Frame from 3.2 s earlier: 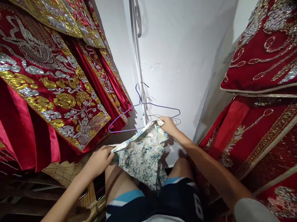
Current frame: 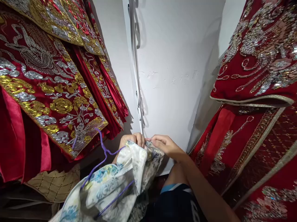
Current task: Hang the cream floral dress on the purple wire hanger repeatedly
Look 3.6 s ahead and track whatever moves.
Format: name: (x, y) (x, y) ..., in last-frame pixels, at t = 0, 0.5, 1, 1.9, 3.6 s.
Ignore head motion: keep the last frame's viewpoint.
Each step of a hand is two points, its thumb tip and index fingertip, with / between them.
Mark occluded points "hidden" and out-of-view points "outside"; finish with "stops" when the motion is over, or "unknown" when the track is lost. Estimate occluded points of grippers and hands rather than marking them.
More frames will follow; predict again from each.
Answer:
cream floral dress: (118, 188) (121, 177) (144, 150) (135, 149) (137, 143)
purple wire hanger: (106, 166) (104, 166) (149, 101) (139, 111) (139, 111)
left hand: (130, 146)/(129, 144) (123, 124)/(126, 131) unknown
right hand: (152, 139)/(150, 140) (162, 138)/(163, 147) (187, 114)/(181, 115) unknown

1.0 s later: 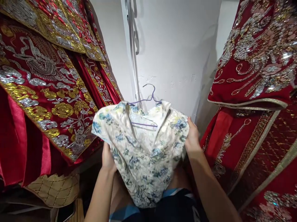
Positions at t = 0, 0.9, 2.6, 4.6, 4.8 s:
cream floral dress: (143, 154) (134, 153) (137, 147) (161, 155) (160, 179)
purple wire hanger: (148, 105) (141, 120) stops

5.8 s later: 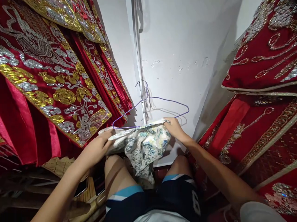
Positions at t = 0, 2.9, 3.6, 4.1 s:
cream floral dress: (144, 148) (139, 150) (138, 145) (141, 140)
left hand: (114, 139)/(116, 137) (134, 169)/(136, 159) (140, 169)/(137, 161) (150, 160)/(151, 162)
right hand: (164, 123)/(166, 126) (155, 156)/(158, 163) (148, 156)/(152, 164) (146, 156)/(148, 163)

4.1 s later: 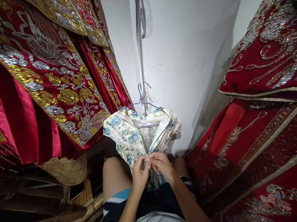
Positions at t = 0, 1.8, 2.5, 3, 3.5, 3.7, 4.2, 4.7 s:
cream floral dress: (141, 141) (158, 164) (143, 156) (146, 151) (145, 156) (145, 154) (151, 143) (153, 140)
purple wire hanger: (142, 107) (142, 107) (142, 107) (142, 107) (149, 110) (148, 109) (141, 104) (144, 104)
left hand: (149, 161)/(150, 163) (154, 151)/(157, 152) (125, 166)/(117, 169) (124, 140)/(120, 146) (133, 117)/(132, 117) (131, 114)/(130, 119) (120, 109)/(117, 110) (123, 116)/(123, 118)
right hand: (146, 156)/(147, 163) (157, 144)/(145, 152) (151, 124)/(146, 116) (162, 124)/(165, 127) (157, 128)/(158, 130) (163, 124)/(166, 115) (173, 120)/(172, 120) (184, 109)/(177, 113)

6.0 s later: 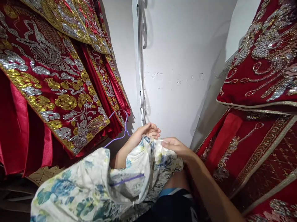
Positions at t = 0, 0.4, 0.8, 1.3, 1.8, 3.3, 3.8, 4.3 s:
cream floral dress: (116, 188) (140, 146) (139, 148) (138, 150) (132, 150) (148, 153) (149, 149) (166, 166)
purple wire hanger: (118, 148) (156, 102) (146, 113) stops
left hand: (153, 123)/(156, 130) (112, 135)/(125, 132) (132, 157)/(127, 150) (145, 172)/(140, 161) (128, 169)/(116, 165) (145, 122)/(144, 125) unknown
right hand: (164, 142)/(162, 149) (174, 114)/(169, 116) (168, 122)/(164, 125) (154, 161)/(155, 162) (151, 164)/(153, 175) (148, 121)/(146, 125) (152, 159)/(151, 165) (160, 156)/(151, 161)

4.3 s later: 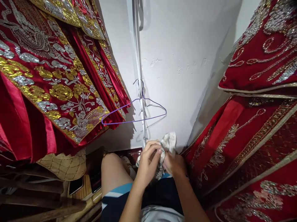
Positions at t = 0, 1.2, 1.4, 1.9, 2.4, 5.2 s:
cream floral dress: (163, 153) (146, 148) (147, 148) (146, 147) (140, 149) hidden
purple wire hanger: (137, 109) (137, 109) (137, 109) (150, 105) (150, 105) hidden
left hand: (159, 149)/(162, 152) (116, 129)/(108, 141) (115, 122)/(111, 132) (119, 120)/(121, 114) (115, 117)/(112, 123) unknown
right hand: (158, 144)/(150, 149) (164, 118)/(172, 122) (165, 119)/(172, 123) (162, 120)/(169, 124) (162, 122)/(168, 124) (181, 169)/(157, 140)

